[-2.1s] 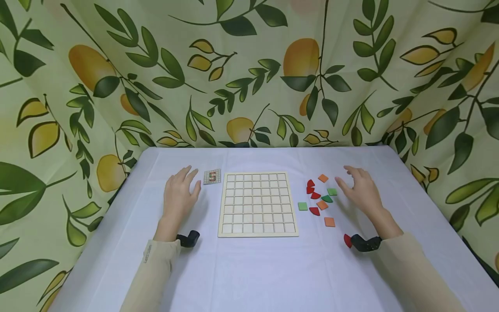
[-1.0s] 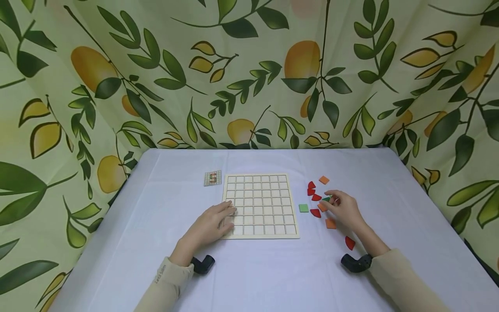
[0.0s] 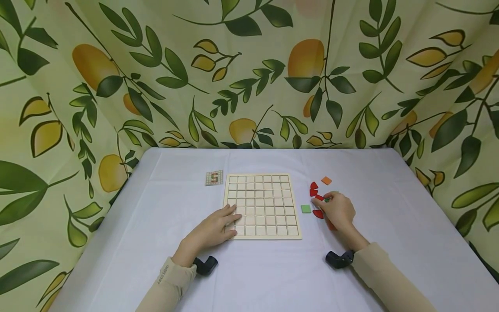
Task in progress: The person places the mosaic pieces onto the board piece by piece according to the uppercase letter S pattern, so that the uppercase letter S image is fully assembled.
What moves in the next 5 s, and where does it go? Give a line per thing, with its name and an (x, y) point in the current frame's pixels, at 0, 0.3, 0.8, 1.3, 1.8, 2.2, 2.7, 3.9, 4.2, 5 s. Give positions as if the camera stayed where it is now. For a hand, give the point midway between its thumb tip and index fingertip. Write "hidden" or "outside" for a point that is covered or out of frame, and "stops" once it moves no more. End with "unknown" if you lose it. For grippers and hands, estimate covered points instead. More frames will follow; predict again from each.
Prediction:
red quarter-circle mosaic piece: (319, 198) (318, 198) (318, 197) (317, 197) (312, 193) (306, 193) (296, 191) (278, 186) (275, 186) (272, 185)
left hand: (240, 225) (241, 226) (245, 227) (245, 228) (245, 228) (246, 228) (248, 230) (250, 231) unknown
right hand: (323, 202) (322, 200) (323, 201) (322, 200) (317, 197) (309, 196) (299, 194) (280, 188) (277, 189) (273, 187)

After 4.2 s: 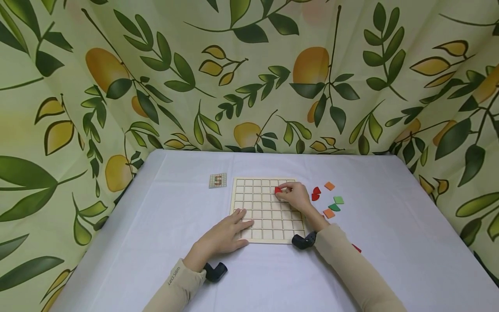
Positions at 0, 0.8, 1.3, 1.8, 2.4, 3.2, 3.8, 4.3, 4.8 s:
right hand: (280, 192) (276, 191) (276, 191) (277, 191) (284, 193) (303, 199) (317, 203) (327, 207) (331, 212)

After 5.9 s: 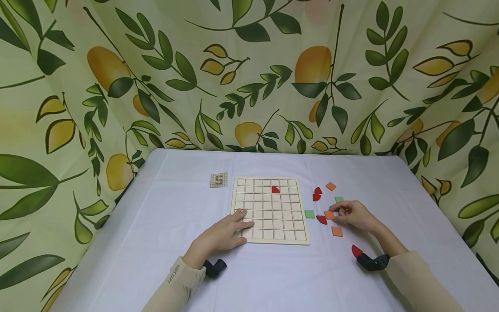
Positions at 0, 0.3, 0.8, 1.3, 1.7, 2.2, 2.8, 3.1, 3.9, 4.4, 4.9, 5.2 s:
orange square mosaic piece: (329, 215) (329, 215) (329, 210) (321, 208) (314, 205) (305, 204) (294, 200) (291, 198) (278, 191) (273, 190) (269, 190) (268, 189)
right hand: (335, 217) (335, 217) (335, 214) (328, 210) (320, 208) (311, 207) (300, 203) (295, 200) (282, 193) (277, 193) (273, 191) (272, 191)

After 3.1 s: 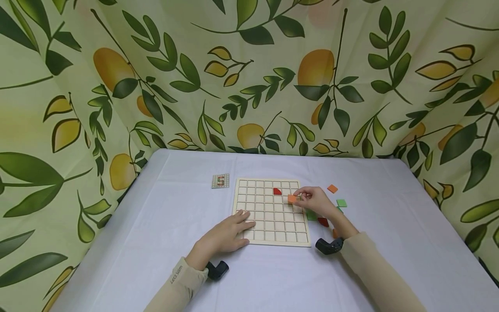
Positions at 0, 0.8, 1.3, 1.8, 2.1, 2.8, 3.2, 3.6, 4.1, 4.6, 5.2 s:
orange square mosaic piece: (292, 199) (280, 193) (275, 192) (270, 191) stops
right hand: (297, 201) (284, 195) (279, 195) (275, 193) (273, 193) (273, 192) (276, 194) (280, 196) (288, 198) (300, 201) (309, 210)

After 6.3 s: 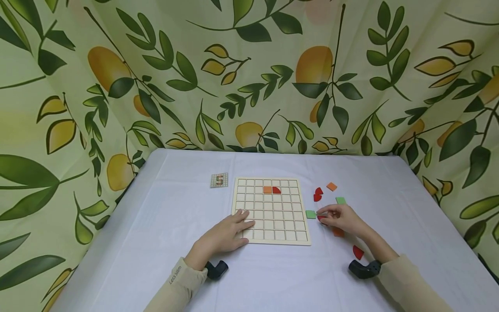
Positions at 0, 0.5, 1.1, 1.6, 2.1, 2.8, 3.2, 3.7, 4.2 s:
red quarter-circle mosaic piece: (321, 218) (322, 219) (322, 220) (322, 220) (323, 219) (316, 213) (309, 210) (302, 207) (294, 202)
right hand: (323, 219) (328, 223) (325, 221) (326, 222) (327, 222) (322, 216) (315, 214) (307, 211) (299, 205)

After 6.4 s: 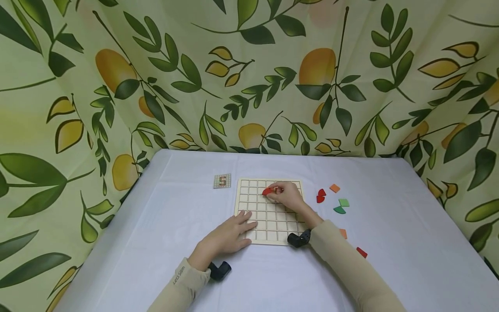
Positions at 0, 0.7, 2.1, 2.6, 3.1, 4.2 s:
right hand: (270, 193) (266, 191) (266, 191) (271, 192) (279, 198) (301, 205)

